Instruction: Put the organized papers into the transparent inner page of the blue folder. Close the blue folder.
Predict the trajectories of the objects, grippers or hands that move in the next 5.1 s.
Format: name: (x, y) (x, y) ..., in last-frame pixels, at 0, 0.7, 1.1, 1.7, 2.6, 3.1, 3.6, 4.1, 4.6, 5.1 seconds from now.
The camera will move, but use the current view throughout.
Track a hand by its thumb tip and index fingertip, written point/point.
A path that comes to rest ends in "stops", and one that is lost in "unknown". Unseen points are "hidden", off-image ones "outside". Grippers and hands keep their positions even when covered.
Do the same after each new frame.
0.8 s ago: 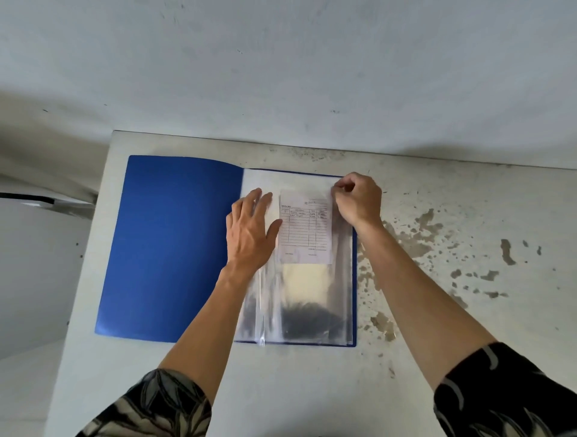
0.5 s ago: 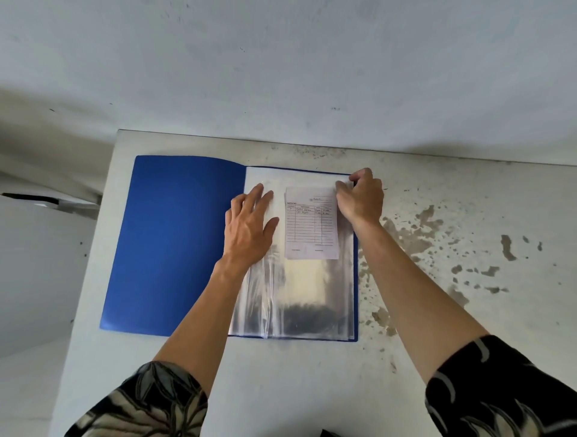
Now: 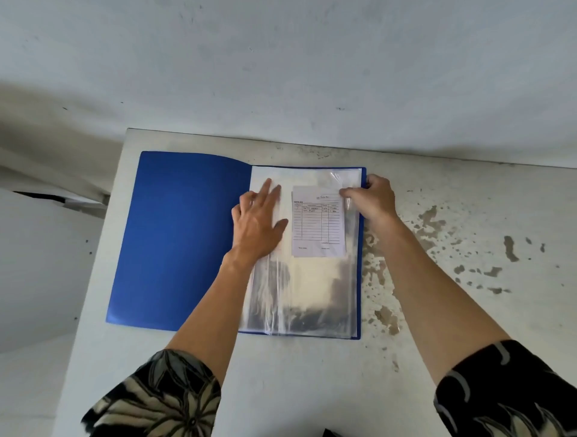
blue folder with transparent sleeves: (242, 246) (231, 241) (221, 246) (229, 263) (229, 251) (230, 251) (233, 251) (233, 267) (296, 256) (293, 255)
small stack of receipt papers: (318, 222) (315, 220) (323, 300) (345, 351) (309, 304) (301, 292) (301, 292) (301, 292) hidden hidden
left hand: (276, 218)/(268, 185) (227, 172)/(212, 132) (194, 116)/(195, 113) (198, 124)/(198, 113) (231, 168)/(233, 151) (201, 219)/(188, 195) (173, 249)/(124, 245) (171, 270)/(129, 236) (307, 308)/(293, 271) (305, 324)/(291, 277)
right hand: (342, 193)/(352, 188) (358, 172)/(358, 163) (396, 151)/(404, 159) (385, 219)/(415, 173) (350, 209)/(360, 194) (322, 222)/(330, 208) (277, 297)/(286, 265) (273, 288)/(280, 263) (357, 247)/(349, 248) (320, 311)/(335, 268)

